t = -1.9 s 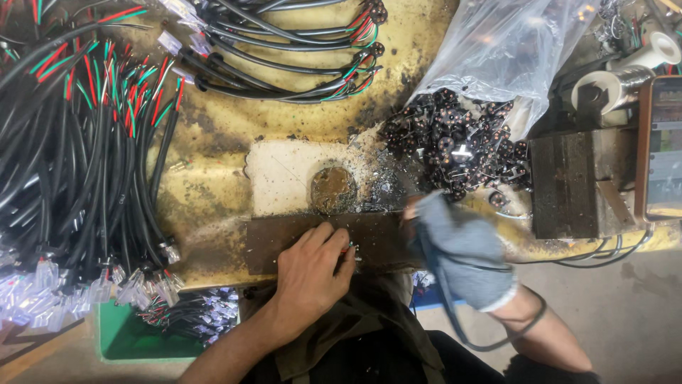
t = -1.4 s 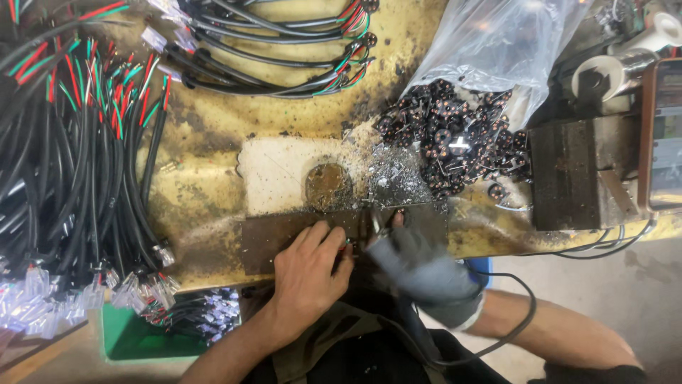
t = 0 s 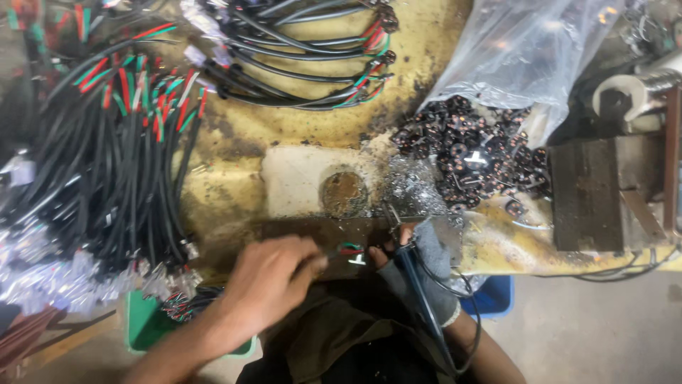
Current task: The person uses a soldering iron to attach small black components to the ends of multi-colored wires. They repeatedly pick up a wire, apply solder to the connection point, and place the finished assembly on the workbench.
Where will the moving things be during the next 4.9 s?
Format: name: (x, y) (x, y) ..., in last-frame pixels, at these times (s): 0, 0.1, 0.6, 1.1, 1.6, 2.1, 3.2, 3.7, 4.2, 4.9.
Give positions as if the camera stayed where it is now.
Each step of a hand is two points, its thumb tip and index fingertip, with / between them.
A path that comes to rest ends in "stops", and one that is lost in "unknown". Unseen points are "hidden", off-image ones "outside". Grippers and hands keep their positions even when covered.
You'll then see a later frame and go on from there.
blue soldering iron: (416, 283) (413, 279) (422, 280) (451, 282) (447, 269) (431, 277) (427, 287) (411, 290) (439, 313) (428, 321)
black cable with colored leads: (320, 259) (298, 207) (278, 119) stops
black cable with colored leads: hidden hidden (107, 143) (357, 275) (353, 268) (357, 263) (321, 239) (335, 264) (343, 262) (343, 261)
small round black component: (358, 256) (355, 194) (365, 101) stops
small round black component: (388, 245) (382, 244) (369, 241) (364, 240) stops
left hand: (328, 261)/(325, 256) (311, 214)/(317, 195) (138, 176)/(134, 183) (342, 290)/(339, 280) (380, 263)/(376, 251) (372, 259)/(372, 251) (337, 225)/(331, 222) (358, 256)/(353, 251) stops
right hand: (374, 251)/(398, 239) (372, 250)/(395, 241) (381, 250)/(399, 236) (404, 249)/(433, 239) (395, 248)/(429, 230) (382, 254)/(399, 243) (383, 254)/(413, 245) (376, 273)/(403, 251) (416, 267)/(415, 275) (412, 290)/(421, 288)

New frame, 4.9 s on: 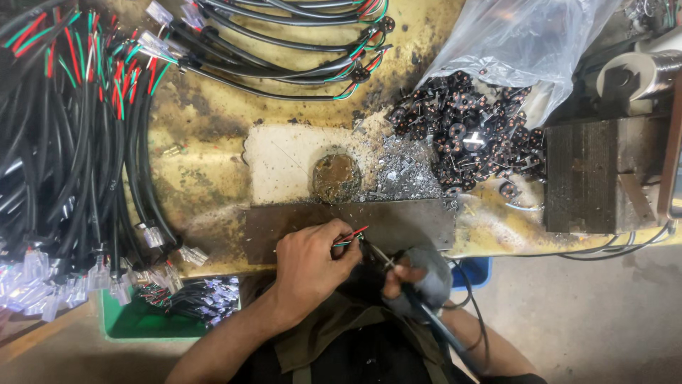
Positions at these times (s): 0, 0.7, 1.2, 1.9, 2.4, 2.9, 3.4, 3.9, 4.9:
blue soldering iron: (420, 303) (429, 291) (406, 275) (414, 270) (416, 273) (393, 274) (400, 277) (416, 301) (421, 305)
black cable with colored leads: (336, 247) (336, 246) (334, 247) (321, 257) (317, 222) (334, 266) (336, 250) stops
small round black component: (360, 240) (360, 240) (361, 237) (361, 234) (353, 225) (354, 236) stops
left hand: (356, 244)/(349, 235) (357, 243)/(347, 236) (355, 246)/(343, 235) (352, 249)/(349, 238) (336, 208)/(326, 215) (358, 257)/(355, 248) (350, 244)/(342, 242) stops
right hand: (403, 273)/(412, 271) (407, 263)/(418, 255) (394, 248)/(392, 251) (370, 244)/(393, 235) (371, 248)/(398, 236) (361, 260)/(375, 238) (364, 262)/(380, 240) (384, 261)/(381, 270) (388, 278)/(395, 263)

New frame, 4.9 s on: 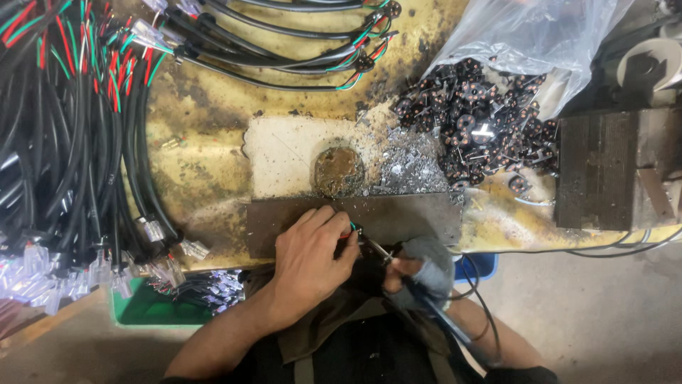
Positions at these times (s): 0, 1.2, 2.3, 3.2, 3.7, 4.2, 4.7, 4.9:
blue soldering iron: (424, 301) (437, 240) (418, 266) (408, 276) (443, 254) (436, 261) (424, 268) (426, 268)
black cable with colored leads: (340, 245) (340, 244) (345, 245) (269, 32) stops
black cable with colored leads: hidden hidden hidden (134, 163) (337, 262) (346, 256) (329, 246) (344, 248)
small round black component: (357, 229) (356, 228) (359, 223) outside stops
small round black component: hidden (406, 205) (376, 225) (358, 219) stops
left hand: (354, 238)/(341, 237) (353, 237)/(342, 236) (353, 236)/(347, 230) (133, 178)/(122, 180) (322, 275)/(323, 271) (364, 258)/(348, 258) (349, 238)/(346, 229) (358, 244)/(354, 235)
right hand: (392, 273)/(399, 258) (412, 220)/(410, 200) (374, 229)/(398, 220) (388, 244)/(392, 243) (408, 229)/(423, 209) (385, 233)/(411, 219) (374, 238)/(391, 228) (378, 239)/(406, 226)

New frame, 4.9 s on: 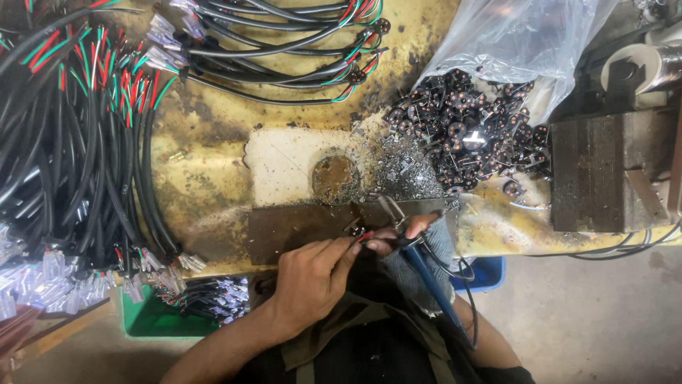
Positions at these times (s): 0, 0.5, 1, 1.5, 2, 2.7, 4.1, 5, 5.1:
blue soldering iron: (424, 273) (431, 269) (429, 268) (403, 272) (381, 259) (424, 297) (425, 307) (424, 258) (426, 255)
black cable with colored leads: (343, 254) (346, 258) (339, 262) (317, 219) (321, 244) (338, 243) (345, 240) (340, 242) (346, 244)
left hand: (356, 249)/(351, 241) (354, 252)/(357, 223) (364, 250)/(357, 241) (332, 204)/(322, 206) (343, 233)/(338, 228) (358, 236)/(350, 231) (362, 234)/(351, 232) (358, 235)/(352, 224) (356, 237)/(354, 226)
right hand: (377, 245)/(404, 232) (371, 246)/(407, 227) (379, 243)/(406, 230) (361, 239)/(392, 231) (378, 219)/(378, 214) (407, 261)/(415, 262) (410, 264)/(407, 275) (371, 224)/(401, 212) (374, 232)/(401, 214)

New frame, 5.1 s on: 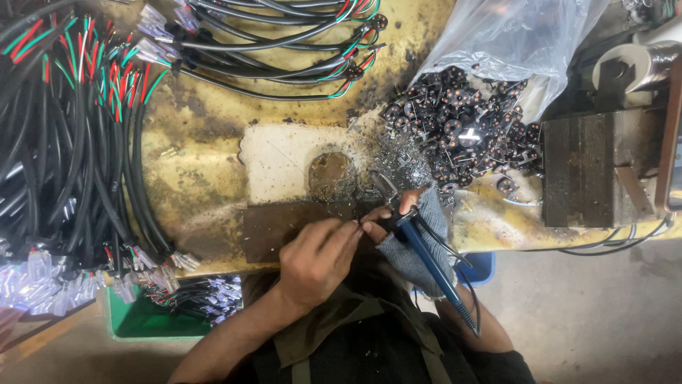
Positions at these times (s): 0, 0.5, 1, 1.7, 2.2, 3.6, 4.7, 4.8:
blue soldering iron: (422, 252) (424, 265) (412, 268) (389, 275) (392, 279) (420, 296) stops
black cable with colored leads: (343, 241) (335, 254) (312, 221) (337, 245) (318, 260) (336, 251) stops
small round black component: (356, 221) (357, 227) (337, 216) (358, 234) (348, 236) stops
left hand: (353, 234)/(351, 223) (354, 240)/(352, 233) (330, 202)/(320, 211) (345, 237)/(339, 234) (346, 255)/(341, 254) (350, 240)/(338, 239) stops
right hand: (370, 229)/(397, 211) (374, 231)/(401, 219) (359, 233)/(372, 233) (350, 249)/(373, 236) (366, 250)/(373, 241) (394, 263)/(391, 270) (384, 269)/(399, 268) (392, 252)/(402, 255)

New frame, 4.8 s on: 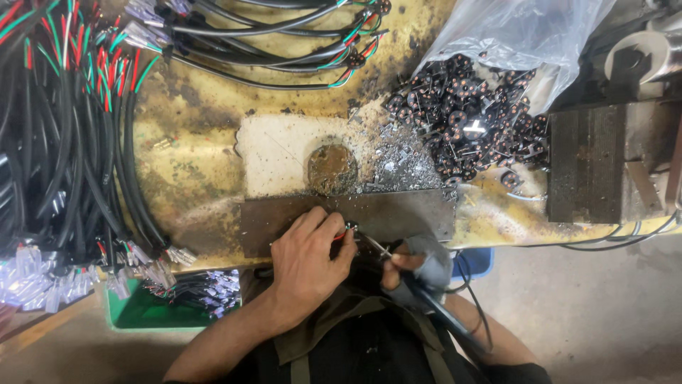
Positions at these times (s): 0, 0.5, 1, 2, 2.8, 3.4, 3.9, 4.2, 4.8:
blue soldering iron: (419, 290) (429, 182) (423, 232) (409, 261) (410, 258) (417, 259) (428, 256) (429, 255) (424, 259)
black cable with colored leads: (336, 245) (336, 244) (339, 242) (340, 242) (250, 0) stops
black cable with colored leads: hidden hidden hidden hidden (117, 147) (273, 232) (335, 251) (335, 250) (326, 245)
small round black component: (351, 227) (351, 227) (354, 226) (351, 223) outside stops
small round black component: hidden (411, 145) (402, 202) (379, 222) (371, 211) (370, 219) (372, 218) (371, 217) (363, 216)
left hand: (351, 234)/(339, 233) (350, 235)/(338, 235) (352, 232)/(339, 233) (350, 233)/(339, 233) (141, 156)/(125, 142) (256, 238)/(266, 231) (360, 250)/(353, 245) (354, 241)/(353, 234) (351, 235)/(347, 236)
right hand: (393, 247)/(403, 250) (415, 147)/(414, 142) (414, 186)/(409, 207) (362, 228)/(392, 213) (361, 225)/(389, 208) (380, 240)/(399, 224) (374, 231)/(407, 215) (374, 231)/(405, 210) (372, 247)/(401, 222)

